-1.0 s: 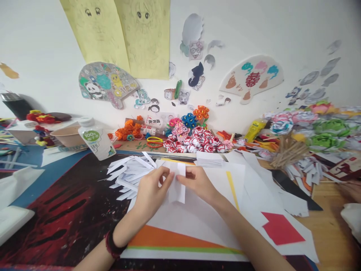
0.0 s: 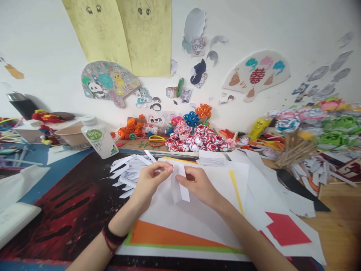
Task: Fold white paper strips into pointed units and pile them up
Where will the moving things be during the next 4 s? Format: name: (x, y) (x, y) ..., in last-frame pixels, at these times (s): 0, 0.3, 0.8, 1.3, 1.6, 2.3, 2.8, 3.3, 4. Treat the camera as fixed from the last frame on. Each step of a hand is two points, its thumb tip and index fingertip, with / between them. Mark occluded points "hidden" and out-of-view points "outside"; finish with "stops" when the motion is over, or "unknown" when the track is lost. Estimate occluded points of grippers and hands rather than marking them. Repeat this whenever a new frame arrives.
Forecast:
left hand: (173, 168)/(172, 170) (175, 171)/(174, 171) (174, 172)/(172, 172) (175, 173)/(172, 174) (175, 175)/(170, 176) (173, 170)/(172, 175) (174, 171)/(171, 175) (175, 173)/(171, 176) (177, 174)/(173, 178)

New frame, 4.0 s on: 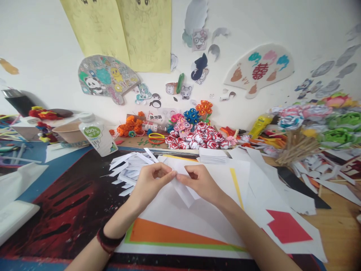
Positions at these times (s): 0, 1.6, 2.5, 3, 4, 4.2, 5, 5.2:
white paper strip: (184, 186) (185, 186) (185, 158) (182, 157) (178, 157) (181, 155) (183, 158) (184, 158)
left hand: (177, 172)/(173, 176) (176, 171)/(174, 178) (177, 171)/(174, 178) (178, 171)/(176, 179) (171, 174)/(179, 176) (174, 170)/(177, 170) (172, 170)/(172, 166) (172, 171)/(173, 169)
right hand: (177, 175)/(194, 181) (179, 174)/(197, 180) (184, 170)/(182, 172) (184, 167)/(185, 177) (183, 171)/(184, 179) (183, 170)/(180, 174) (177, 176)/(173, 174) (178, 174)/(175, 174)

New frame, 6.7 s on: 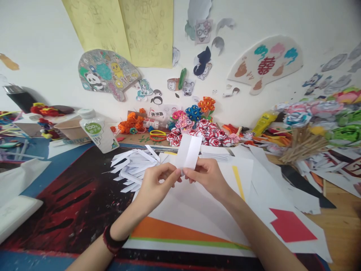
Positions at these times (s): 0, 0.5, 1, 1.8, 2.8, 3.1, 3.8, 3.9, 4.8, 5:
white paper strip: (188, 153) (191, 151) (191, 153) (187, 163) (184, 180) (185, 180) (185, 183) stops
left hand: (181, 169)/(181, 180) (183, 170)/(182, 178) (180, 168)/(179, 179) (177, 167)/(176, 180) (176, 166)/(178, 168) (179, 169)/(178, 169) (179, 170)/(175, 170) stops
right hand: (184, 170)/(183, 174) (186, 168)/(186, 174) (184, 169)/(183, 174) (186, 164)/(184, 168) (180, 172)/(183, 180) (179, 173)/(185, 182) (180, 175)/(195, 182) (180, 175)/(196, 182) (181, 175)/(198, 181) (181, 175)/(194, 183)

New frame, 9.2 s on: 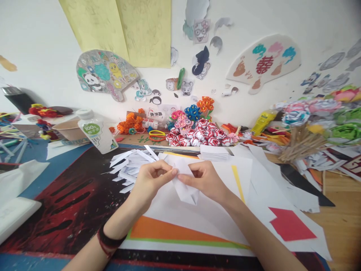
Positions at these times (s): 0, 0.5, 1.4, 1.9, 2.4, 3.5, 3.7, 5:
white paper strip: (185, 183) (186, 182) (184, 187) (185, 190) (184, 187) (184, 155) (182, 156) (184, 159)
right hand: (179, 176)/(195, 183) (182, 173)/(201, 179) (179, 180)/(196, 183) (178, 179)/(189, 185) (181, 177)/(184, 181) (179, 169)/(177, 169) (181, 170)/(178, 170) (188, 172)/(190, 174)

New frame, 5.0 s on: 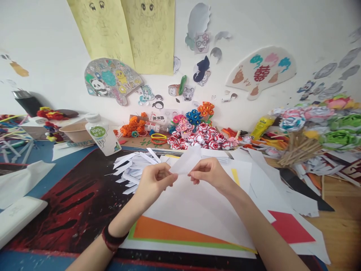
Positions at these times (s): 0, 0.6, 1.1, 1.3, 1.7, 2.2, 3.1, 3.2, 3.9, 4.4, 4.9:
left hand: (179, 174)/(170, 180) (176, 174)/(180, 167) (173, 179)/(183, 179) (173, 178)/(182, 179) (174, 177)/(180, 177) (177, 176)/(177, 172) (183, 176)/(178, 186) (182, 175)/(178, 185) (184, 176)/(178, 187) (185, 177)/(179, 189) (184, 176)/(181, 186)
right hand: (190, 173)/(191, 175) (187, 171)/(188, 177) (188, 171)/(189, 177) (188, 171)/(189, 178) (188, 170)/(187, 177) (188, 171)/(186, 176) (186, 176)/(188, 182) (188, 175)/(189, 180) (187, 178)/(187, 182) stops

